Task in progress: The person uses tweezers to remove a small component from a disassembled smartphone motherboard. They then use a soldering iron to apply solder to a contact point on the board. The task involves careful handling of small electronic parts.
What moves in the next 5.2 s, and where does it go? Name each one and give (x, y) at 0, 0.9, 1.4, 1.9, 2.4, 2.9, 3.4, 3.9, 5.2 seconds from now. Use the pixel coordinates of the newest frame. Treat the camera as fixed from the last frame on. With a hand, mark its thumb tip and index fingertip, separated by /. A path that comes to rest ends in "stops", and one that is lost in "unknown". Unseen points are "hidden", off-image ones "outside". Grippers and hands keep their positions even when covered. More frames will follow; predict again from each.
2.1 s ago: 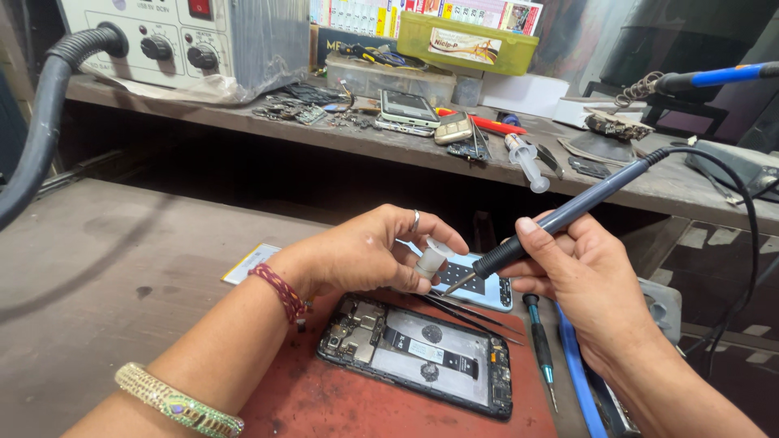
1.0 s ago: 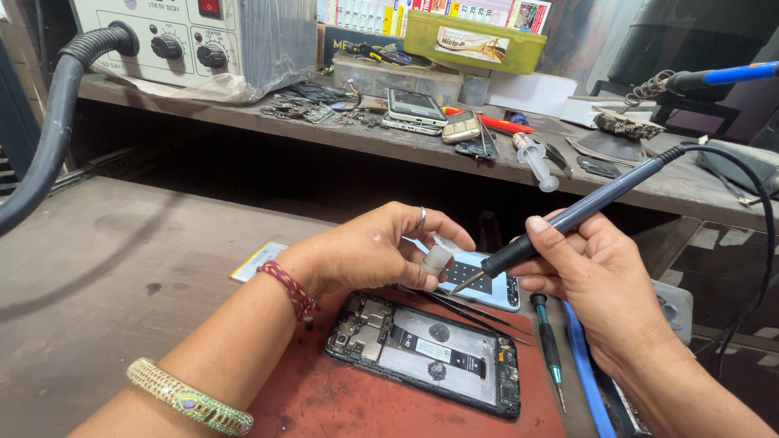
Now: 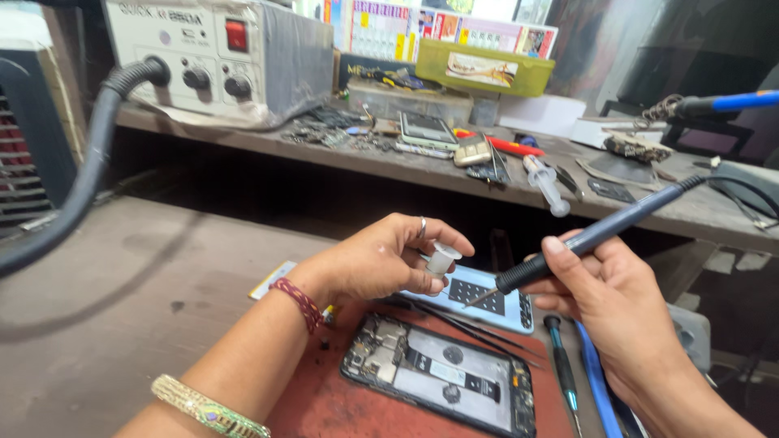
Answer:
dark grey soldering iron: (585, 241) (584, 238) (579, 237) (596, 254) (607, 254) (604, 255) (608, 257) (614, 257) (614, 258)
short translucent flux syringe barrel: (439, 263) (370, 246) stops
left hand: (440, 291)/(469, 255) (380, 265)/(387, 230) (447, 294)/(451, 277) (467, 370)/(481, 333) (465, 369)/(482, 337) (462, 371)/(488, 339) (471, 376)/(489, 335) (473, 378)/(490, 332) (478, 377)/(498, 332)
right hand: (554, 243)/(551, 251) (550, 242)/(545, 250) (546, 245)/(545, 247) (566, 261)/(567, 263) (579, 261)/(579, 264) (572, 264)/(572, 269) (573, 267)/(574, 269) (578, 278)/(575, 251) (564, 289)/(575, 250)

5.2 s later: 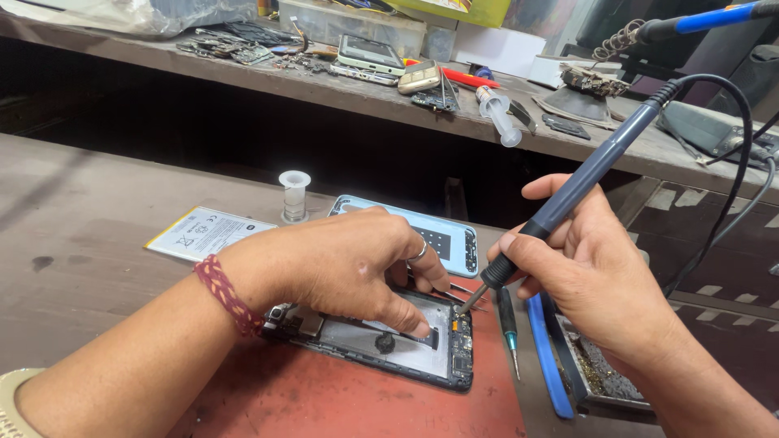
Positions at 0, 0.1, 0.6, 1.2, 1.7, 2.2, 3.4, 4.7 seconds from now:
left hand: (416, 338)/(441, 286) (416, 340)/(442, 286) (417, 338)/(442, 286) (421, 336)/(438, 287) (423, 328)/(440, 286) (420, 332)/(442, 288) (423, 327)/(440, 294) (430, 330)/(457, 293)
right hand: (513, 237)/(527, 194) (515, 237)/(529, 194) (527, 238)/(528, 194) (531, 237)/(529, 198) (532, 236)/(528, 196) (532, 239)/(529, 194) (530, 238)/(531, 193) (533, 232)/(535, 187)

